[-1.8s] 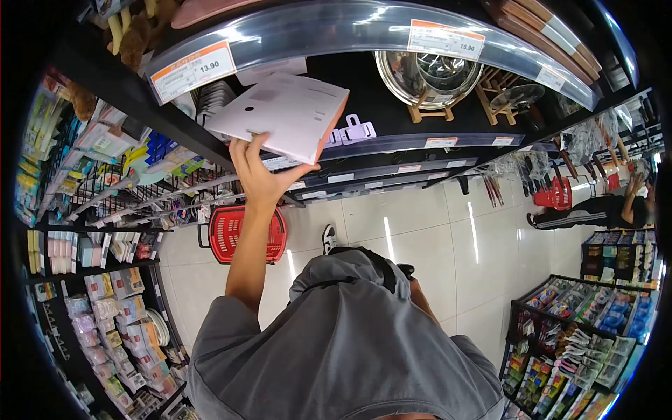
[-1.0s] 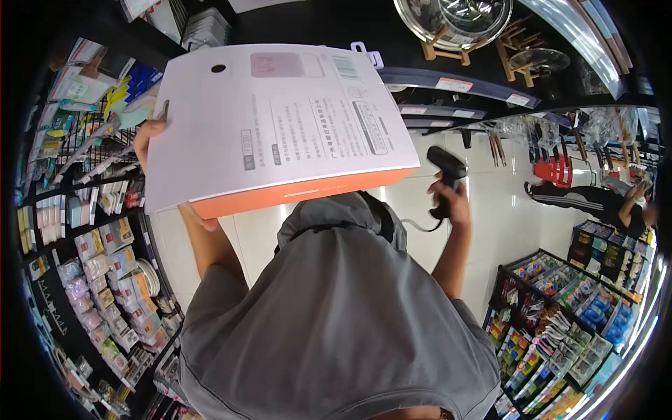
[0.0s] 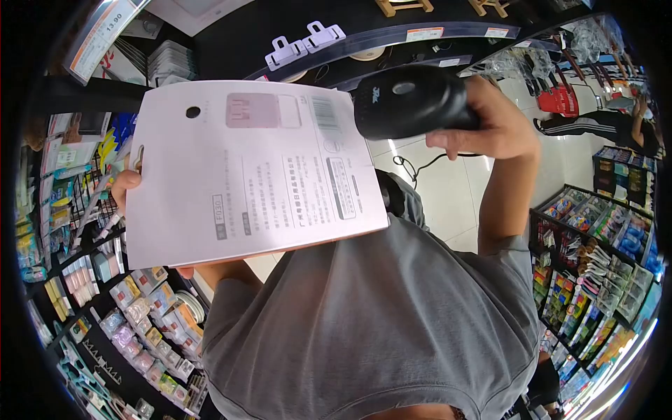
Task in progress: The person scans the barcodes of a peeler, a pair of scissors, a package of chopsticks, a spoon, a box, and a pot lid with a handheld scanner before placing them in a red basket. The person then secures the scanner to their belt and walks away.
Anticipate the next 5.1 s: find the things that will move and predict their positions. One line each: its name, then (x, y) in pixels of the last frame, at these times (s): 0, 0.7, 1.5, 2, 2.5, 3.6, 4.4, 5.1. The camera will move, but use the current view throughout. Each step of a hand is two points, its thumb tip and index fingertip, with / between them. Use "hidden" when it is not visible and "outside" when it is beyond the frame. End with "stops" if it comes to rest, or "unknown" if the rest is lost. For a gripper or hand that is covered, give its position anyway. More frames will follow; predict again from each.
white and orange box: (255, 171) (258, 155) (223, 20) (214, 21) stops
black handheld barcode scanner: (415, 103) (438, 90) (413, 156) (405, 158) (428, 188) (429, 215) (437, 233) (469, 222)
left hand: (140, 188)/(147, 148) (154, 176)/(148, 160) (242, 17)/(157, 15) outside (205, 25)/(163, 23) (132, 73)/(126, 83) (128, 77)/(125, 89) (299, 119)/(279, 126)
right hand: (437, 144)/(431, 123) (450, 126)/(455, 118) (414, 169)/(412, 168) (406, 171)/(405, 171) (423, 191)/(423, 195) (420, 221)/(421, 226) (431, 238)/(430, 244) (465, 227)/(462, 228)

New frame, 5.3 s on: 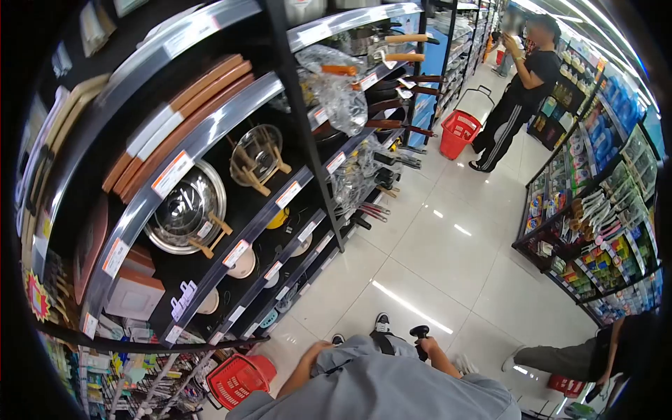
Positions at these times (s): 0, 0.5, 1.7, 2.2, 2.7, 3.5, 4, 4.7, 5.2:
black handheld barcode scanner: (420, 335) (439, 319) (425, 276) (429, 285) (424, 282) (425, 290) (418, 283) (347, 260) (337, 262)
glass pot lid with black knob: (256, 155) (256, 155) (256, 155) (256, 155) (254, 157) (272, 227) (263, 235) (282, 239) (290, 245)
left hand: (333, 345)/(331, 343) (316, 357)/(315, 357) (272, 154)/(256, 149) (271, 159)/(266, 155) (270, 163)/(263, 159) (278, 228)/(267, 234) (259, 248)/(266, 236) (282, 245)/(284, 246) (288, 248)/(290, 251)
right hand: (417, 341)/(417, 343) (436, 328)/(437, 331) (423, 283)/(426, 286) (425, 290)/(427, 290) (423, 290)/(425, 292) (425, 297)/(427, 300) (420, 289)/(421, 290) (364, 271)/(359, 256) (356, 273)/(347, 256)

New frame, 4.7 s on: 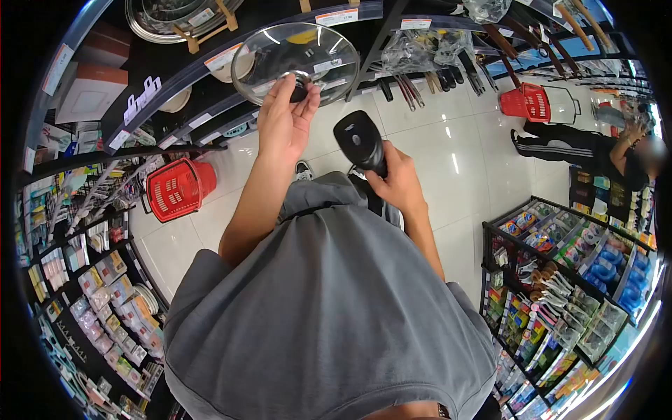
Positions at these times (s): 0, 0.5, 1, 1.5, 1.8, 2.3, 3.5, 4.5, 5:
black handheld barcode scanner: (361, 143) (347, 138) (379, 153) (383, 170) (393, 171) (396, 174) (404, 228) (376, 224) (372, 209)
glass pot lid with black knob: (295, 66) (302, 77) (290, 38) outside outside outside outside stops
left hand: (290, 77)/(293, 79) (296, 85)/(297, 87) (292, 57)/(288, 58) outside outside outside (284, 205)/(281, 199) (241, 268)/(245, 265) (234, 248)/(236, 249)
right hand: (371, 170)/(378, 148) (360, 165)/(365, 139) (384, 173)/(392, 159) (387, 190)/(395, 179) (393, 193)/(402, 182) (396, 194)/(405, 182) (392, 253)/(394, 239) (357, 241)/(356, 226) (365, 238)/(366, 229)

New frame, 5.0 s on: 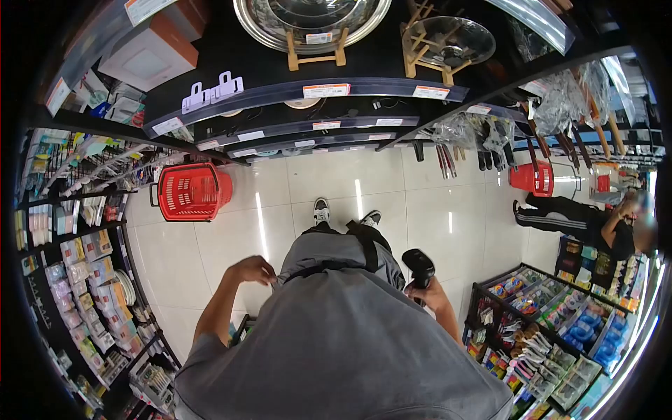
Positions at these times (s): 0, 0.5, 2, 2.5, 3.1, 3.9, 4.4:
black handheld barcode scanner: (419, 269) (412, 305) (438, 274) (452, 313) (422, 352) (411, 350) (404, 343)
left hand: (274, 280)/(275, 281) (397, 308)/(401, 301) (377, 317)/(376, 312) (411, 327)/(415, 320) (400, 338)/(400, 333) (405, 334)/(406, 328) (407, 330)/(407, 324)
right hand: (410, 292)/(410, 284) (402, 319)/(406, 310) (443, 298)/(444, 287) (444, 344)/(439, 321) (426, 367)/(425, 359) (422, 355)/(422, 348) (421, 351)/(419, 345)

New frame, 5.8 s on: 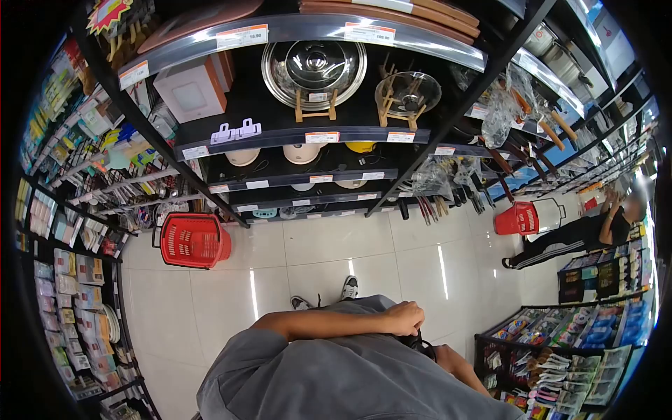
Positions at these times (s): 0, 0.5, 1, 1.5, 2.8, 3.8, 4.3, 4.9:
black handheld barcode scanner: (420, 344) (414, 338) (415, 339) (410, 333) hidden hidden hidden hidden
left hand: (414, 335)/(413, 328) (409, 328)/(410, 324) (408, 333)/(411, 328) (397, 328)/(396, 327) (307, 334)/(304, 336) (297, 335)/(295, 332) (280, 308)/(275, 307) (291, 310)/(284, 314)
right hand: (419, 362)/(425, 353) (401, 334)/(413, 331) (411, 350)/(409, 342) (411, 337)/(423, 324) (403, 355)/(402, 346) (372, 312)/(374, 300) (356, 293)/(360, 290) (364, 271)/(371, 270)

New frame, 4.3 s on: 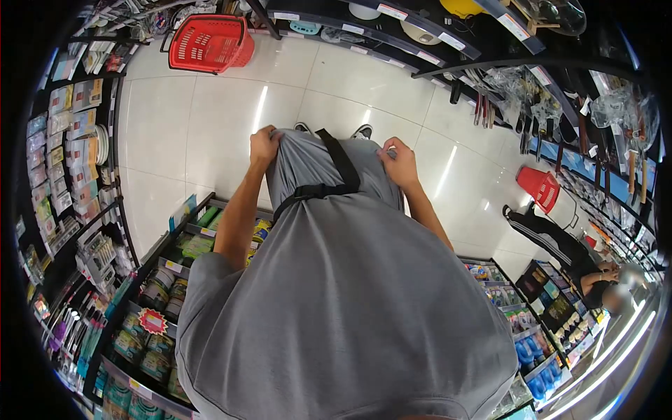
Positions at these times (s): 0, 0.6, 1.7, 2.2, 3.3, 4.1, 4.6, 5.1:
left hand: (281, 133)/(275, 130) (293, 139)/(283, 141) (282, 210)/(280, 200) (293, 212)/(301, 196) (268, 208)/(263, 207) (269, 220)/(262, 224) (256, 185)/(254, 187) (232, 162)/(230, 166)
right hand: (379, 151)/(386, 149) (396, 129)/(404, 132) (406, 228)/(405, 221) (414, 242)/(408, 241) (389, 248)/(387, 236) (394, 229)/(390, 216) (383, 213)/(377, 199) (336, 152)/(334, 148)

